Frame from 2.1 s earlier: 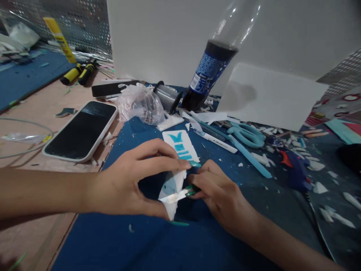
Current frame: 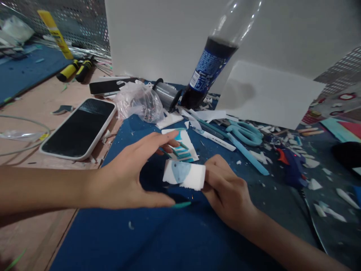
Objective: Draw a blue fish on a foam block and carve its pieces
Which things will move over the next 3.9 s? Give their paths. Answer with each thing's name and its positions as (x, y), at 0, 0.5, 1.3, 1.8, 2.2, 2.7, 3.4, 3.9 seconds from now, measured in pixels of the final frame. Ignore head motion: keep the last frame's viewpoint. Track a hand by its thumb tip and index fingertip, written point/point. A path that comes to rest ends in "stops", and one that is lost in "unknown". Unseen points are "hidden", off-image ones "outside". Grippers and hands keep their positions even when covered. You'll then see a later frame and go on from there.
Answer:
white foam piece with blue fish head: (182, 174) (180, 175) (178, 182) (177, 183) (179, 177) (177, 178) (177, 184) (177, 186)
green-handled craft knife: (205, 184) (201, 184) (200, 186) (198, 187) (201, 184) (198, 182) stops
left hand: (179, 205)/(189, 137) (171, 180)/(182, 163) (171, 187)/(186, 173) (169, 187)/(181, 175) (170, 188)/(182, 168) (170, 188)/(184, 168) (172, 191)/(185, 177) (170, 189)/(184, 179)
right hand: (204, 172)/(200, 189) (204, 171)/(199, 191) (206, 174)/(197, 190) (204, 174)/(191, 186) (207, 172)/(199, 190) (205, 172)/(196, 187) (205, 175)/(194, 188) (202, 175)/(192, 188)

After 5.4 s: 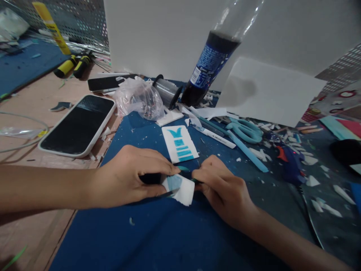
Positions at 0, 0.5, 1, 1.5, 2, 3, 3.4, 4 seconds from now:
white foam piece with blue fish head: (178, 187) (179, 185) (178, 189) (177, 189) (178, 191) (176, 182) (177, 170) (177, 175)
green-handled craft knife: (196, 181) (201, 183) (195, 182) (195, 183) (195, 183) (208, 168) (213, 160) (199, 162)
left hand: (169, 185)/(181, 181) (168, 186)/(186, 175) (170, 185)/(179, 183) (170, 185)/(176, 181) (171, 187)/(178, 184) (170, 180)/(181, 174) (166, 167)/(183, 157) (166, 172)/(193, 150)
right hand: (202, 172)/(193, 185) (205, 173)/(193, 185) (197, 174)/(194, 186) (194, 176)/(192, 187) (199, 176)/(192, 188) (206, 170)/(196, 171) (201, 158)/(198, 171) (185, 172)/(212, 191)

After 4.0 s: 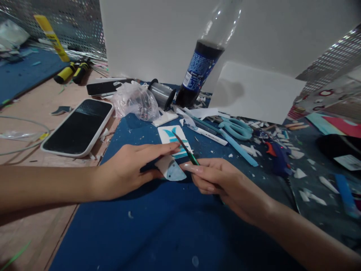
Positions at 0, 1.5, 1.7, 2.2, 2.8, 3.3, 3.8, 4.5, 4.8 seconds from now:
white foam piece with blue fish head: (172, 169) (172, 158) (171, 157) (172, 159) (168, 168) (165, 155) (163, 156) stops
green-handled craft knife: (191, 157) (196, 156) (197, 158) (204, 154) (199, 155) (194, 169) (180, 174) stops
left hand: (162, 168)/(185, 145) (173, 184)/(174, 139) (165, 161)/(171, 145) (173, 173)/(180, 150) (171, 209)/(181, 151) (171, 186)/(173, 139) (168, 175)/(166, 152) (163, 168)/(166, 152) (160, 167)/(170, 152)
right hand: (178, 165)/(203, 182) (179, 160)/(207, 198) (180, 160)/(205, 200) (182, 158)/(190, 173) (178, 164)/(184, 175) (200, 169)/(190, 171) (183, 172)/(182, 161) (182, 174)/(184, 163) (185, 175)/(186, 164)

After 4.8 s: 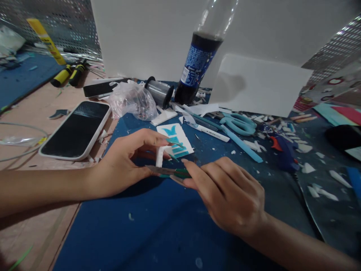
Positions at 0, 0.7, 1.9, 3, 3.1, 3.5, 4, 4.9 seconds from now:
green-handled craft knife: (178, 173) (177, 176) (173, 180) (173, 179) (173, 179) (174, 178) (179, 169) (183, 164)
left hand: (159, 167)/(168, 151) (164, 169)/(162, 164) (167, 176)/(171, 153) (171, 180)/(165, 168) (170, 181)/(165, 169) (173, 183)/(170, 170) (171, 175)/(167, 161) (170, 177)/(165, 165)
right hand: (185, 175)/(186, 163) (183, 176)/(184, 166) (178, 184)/(181, 169) (177, 187)/(180, 167) (176, 185)/(180, 167) (177, 184)/(183, 165) (181, 171)/(184, 155) (186, 164)/(187, 150)

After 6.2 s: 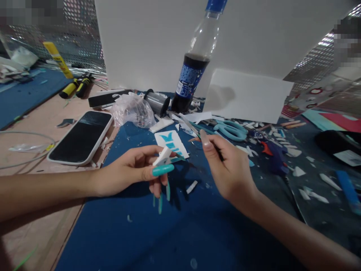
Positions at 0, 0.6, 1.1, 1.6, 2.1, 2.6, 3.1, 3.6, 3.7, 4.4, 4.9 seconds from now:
white foam piece with blue fish head: (163, 157) (165, 160) (165, 164) (161, 157) (162, 159) (162, 164) (163, 169) (163, 175) (163, 177) (163, 168) (162, 163)
green-handled craft knife: (197, 133) (198, 150) (193, 153) (184, 166) (181, 167) (179, 171) (180, 176) (181, 178) (181, 179) (179, 174) (179, 172)
left hand: (173, 172)/(176, 161) (169, 164)/(162, 157) (163, 173)/(172, 153) (163, 172)/(170, 144) (162, 182)/(170, 147) (167, 188)/(165, 160) (168, 187)/(168, 163) (166, 180)/(171, 170) (165, 177)/(171, 173) (162, 173)/(169, 159) (162, 172)/(169, 155)
right hand: (198, 139)/(193, 146) (176, 163)/(175, 164) (172, 168)/(172, 166) (182, 162)/(180, 168) (179, 163)/(179, 169) (179, 164)/(176, 172) (185, 169)/(176, 176) (186, 168)/(171, 173) (185, 170)/(170, 174) (181, 165)/(176, 176) (184, 162)/(180, 175)

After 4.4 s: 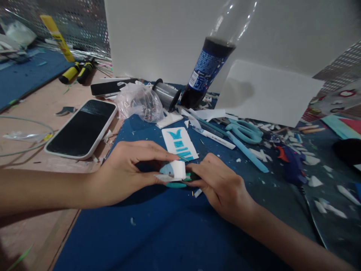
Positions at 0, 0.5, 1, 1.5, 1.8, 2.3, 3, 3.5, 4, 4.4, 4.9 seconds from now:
white foam piece with blue fish head: (173, 170) (172, 164) (172, 165) (172, 166) (172, 171) (172, 177) (172, 178) (172, 183) (174, 188) (174, 179) (171, 174)
green-handled craft knife: (189, 177) (189, 175) (191, 175) (190, 175) (189, 178) (190, 180) (190, 180) (190, 182) (191, 184) (193, 180) (189, 177)
left hand: (170, 175)/(180, 161) (170, 175)/(181, 157) (169, 176)/(178, 158) (172, 177)/(179, 158) (170, 173)/(181, 162) (173, 183)/(183, 169) (172, 178)/(186, 169) (172, 179)/(183, 176) (172, 180)/(182, 185) (173, 181)/(185, 155) (174, 176)/(177, 163)
right hand: (192, 167)/(184, 179) (195, 165)/(189, 177) (195, 167)/(188, 175) (196, 166)/(187, 175) (197, 167)/(183, 173) (202, 174)/(187, 181) (201, 172)/(187, 178) (200, 173)/(183, 180) (198, 173)/(189, 190) (198, 172)/(185, 181) (196, 172)/(187, 181)

